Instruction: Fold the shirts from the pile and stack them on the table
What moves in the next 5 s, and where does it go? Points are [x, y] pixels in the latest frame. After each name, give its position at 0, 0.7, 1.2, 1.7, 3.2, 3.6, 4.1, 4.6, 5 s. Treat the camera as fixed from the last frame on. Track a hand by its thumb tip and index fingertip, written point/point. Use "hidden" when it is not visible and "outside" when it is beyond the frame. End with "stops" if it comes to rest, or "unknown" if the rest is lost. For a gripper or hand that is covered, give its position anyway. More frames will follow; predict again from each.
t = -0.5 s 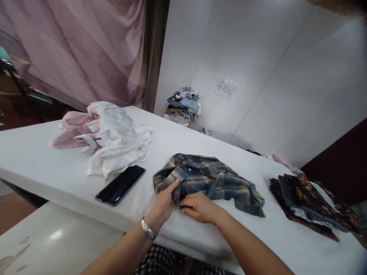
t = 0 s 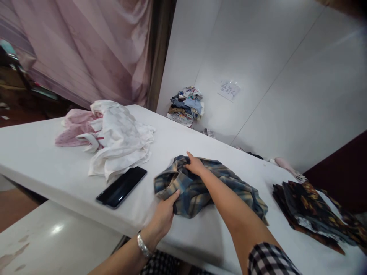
blue and yellow plaid shirt: [206, 187] [220, 165] [220, 112] [219, 170] [206, 173] [210, 175] [205, 175] [200, 173] [200, 172]
left hand: [180, 190]/[180, 187] [184, 156]/[180, 161] [226, 31]/[230, 30] [256, 130]/[253, 123] [205, 184]/[202, 187] [207, 188]/[205, 189] [199, 183]/[196, 187] [189, 187]/[184, 187] [197, 189]/[196, 187]
right hand: [186, 166]/[186, 156] [245, 128]/[245, 131] [313, 94]/[282, 97] [269, 171]/[265, 170] [225, 206]/[232, 191] [264, 203]/[261, 193] [270, 211]/[263, 207] [253, 177]/[252, 181] [258, 174]/[257, 174]

